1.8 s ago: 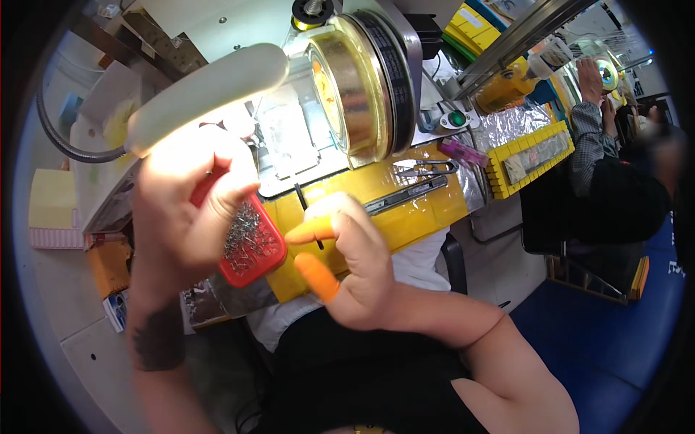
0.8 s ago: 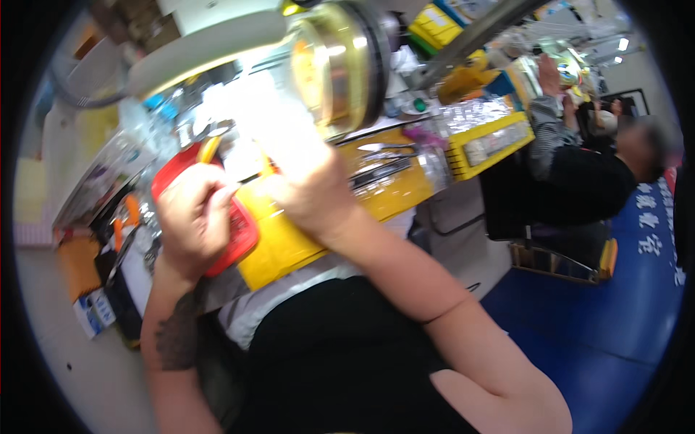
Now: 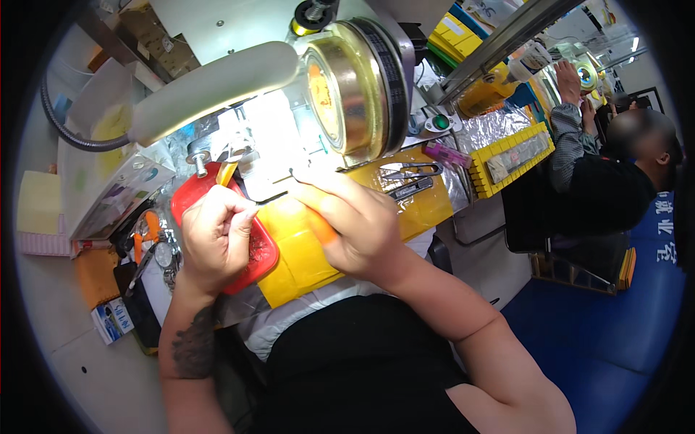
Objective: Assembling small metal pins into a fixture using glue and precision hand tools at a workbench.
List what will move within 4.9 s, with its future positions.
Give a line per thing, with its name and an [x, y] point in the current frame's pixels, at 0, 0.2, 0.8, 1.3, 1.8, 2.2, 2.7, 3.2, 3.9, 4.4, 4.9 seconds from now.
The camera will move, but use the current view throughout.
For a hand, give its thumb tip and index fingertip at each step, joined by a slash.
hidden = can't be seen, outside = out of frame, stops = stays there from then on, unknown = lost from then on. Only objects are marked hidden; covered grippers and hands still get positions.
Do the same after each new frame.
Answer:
metal thread snips: [413, 170] [413, 170] [413, 170] [413, 170] [415, 167] [427, 170] [443, 175] stops
left hand: [247, 209]/[244, 212] [250, 207]/[248, 211] [252, 207]/[249, 210] [247, 204]/[245, 210] [208, 228]/[200, 234] [152, 163]/[152, 172] [193, 167]/[190, 178] [183, 186]/[187, 160] [199, 167]/[198, 176] stops
right hand: [314, 210]/[302, 189] [323, 223]/[309, 207] [318, 230]/[300, 209] [432, 164]/[451, 117] [412, 179]/[415, 167] [440, 160]/[445, 157] [423, 170]/[434, 162] stops

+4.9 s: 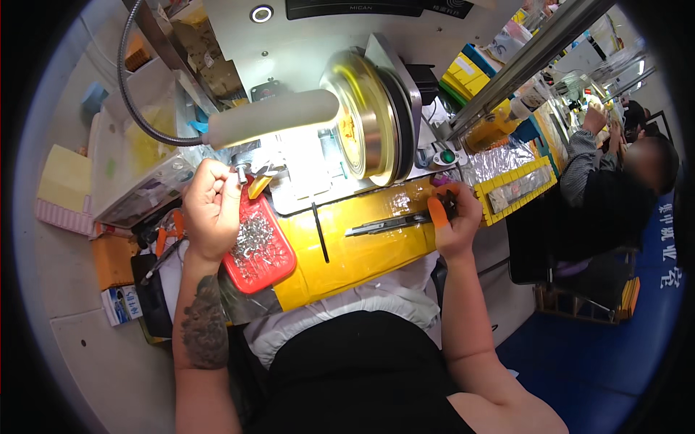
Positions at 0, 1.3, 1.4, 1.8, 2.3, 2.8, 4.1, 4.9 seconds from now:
metal thread snips: [446, 203] [385, 274] [346, 275] [298, 217] [295, 202] [305, 215] [409, 200] [409, 200]
yellow clamp lever: [258, 186] [258, 186] [258, 186] [258, 186] [258, 186] [258, 186] [258, 186] [233, 180]
left hand: [232, 178]/[231, 185] [214, 176]/[212, 185] [202, 176]/[198, 183] [187, 155]/[209, 124] [196, 169]/[214, 151] [188, 161]/[206, 131] [190, 174]/[176, 158] [233, 185]/[236, 141]
right hand: [432, 199]/[439, 196] [355, 280]/[367, 263] [321, 292]/[325, 270] [313, 174]/[276, 207] [303, 165]/[291, 195] [301, 167]/[297, 193] [284, 195]/[280, 180] [289, 150]/[285, 142]

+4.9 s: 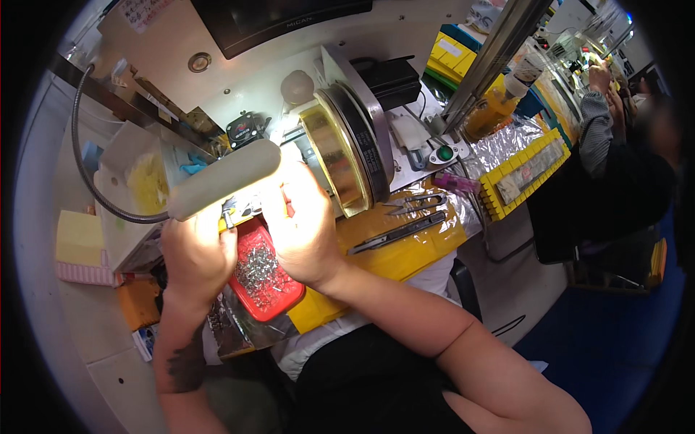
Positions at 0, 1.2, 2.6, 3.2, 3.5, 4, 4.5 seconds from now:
white glue bottle: [527, 68] [527, 68] [618, 107] [355, 175] [367, 170] [584, 86] [513, 83]
yellow clamp lever: [225, 222] hidden [210, 233] stops
left hand: [229, 224]/[220, 184] [265, 234]/[253, 220] [285, 221]/[282, 218] [281, 228]/[280, 224] [283, 226]/[281, 222] [273, 226]/[274, 225] [275, 224]/[274, 221]
right hand: [267, 187]/[262, 180] [291, 224]/[287, 226] [626, 109]/[621, 90] [356, 203]/[398, 95] [365, 189]/[394, 91] [584, 78]/[588, 70] [443, 219]/[445, 195]

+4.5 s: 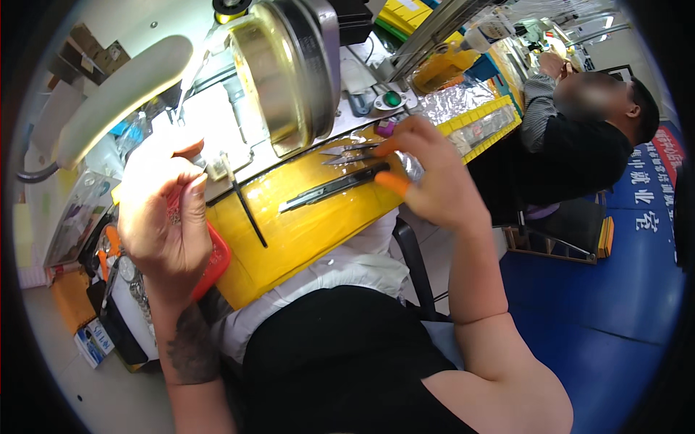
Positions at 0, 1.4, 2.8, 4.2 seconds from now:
dark utility knife: [335, 187] [343, 222] [388, 191] hidden
right hand: [392, 172]/[395, 145] [293, 215]/[294, 185] [391, 198]/[376, 173] [260, 167]/[256, 146]

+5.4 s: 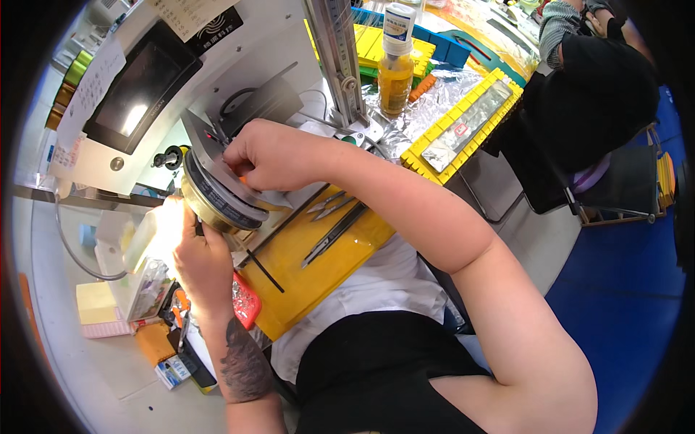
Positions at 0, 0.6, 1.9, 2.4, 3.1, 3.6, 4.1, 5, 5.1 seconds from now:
left hand: [204, 220]/[192, 196] [388, 194]/[372, 117] [395, 160]/[383, 78] [401, 170]/[408, 117] [444, 243]/[464, 211] [477, 222]/[492, 197] [485, 149]/[497, 110] [479, 213]/[486, 181] [470, 243]/[478, 211]
right hand: [249, 185]/[233, 184] [524, 186]/[511, 164] unknown

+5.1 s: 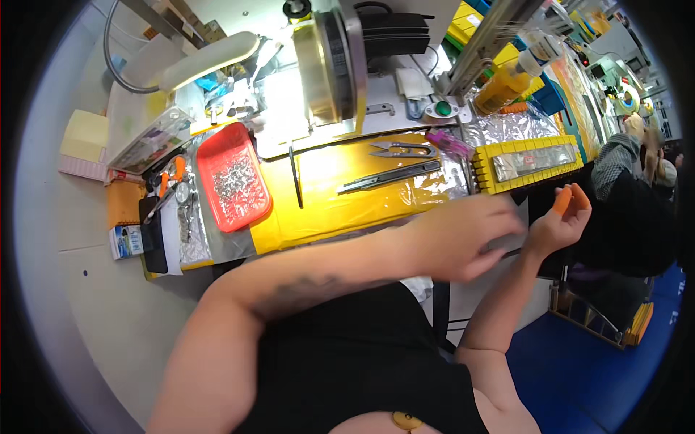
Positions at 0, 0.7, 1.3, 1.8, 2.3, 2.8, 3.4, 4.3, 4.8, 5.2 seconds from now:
left hand: [496, 254]/[517, 230] [154, 210]/[209, 220] [205, 154]/[213, 165] [198, 119]/[199, 122] [190, 181]/[191, 183] [211, 189]/[210, 186] [205, 160]/[201, 161] [214, 102]/[217, 85] [213, 121]/[224, 88] [212, 124]/[225, 87]
right hand: [566, 190]/[573, 185] [251, 103]/[247, 105] [224, 255]/[212, 245] [249, 238]/[253, 229] [299, 208]/[305, 204] [293, 222]/[307, 204] [222, 169]/[226, 167] [248, 94]/[246, 96] [246, 97]/[242, 99] [247, 96]/[248, 97]

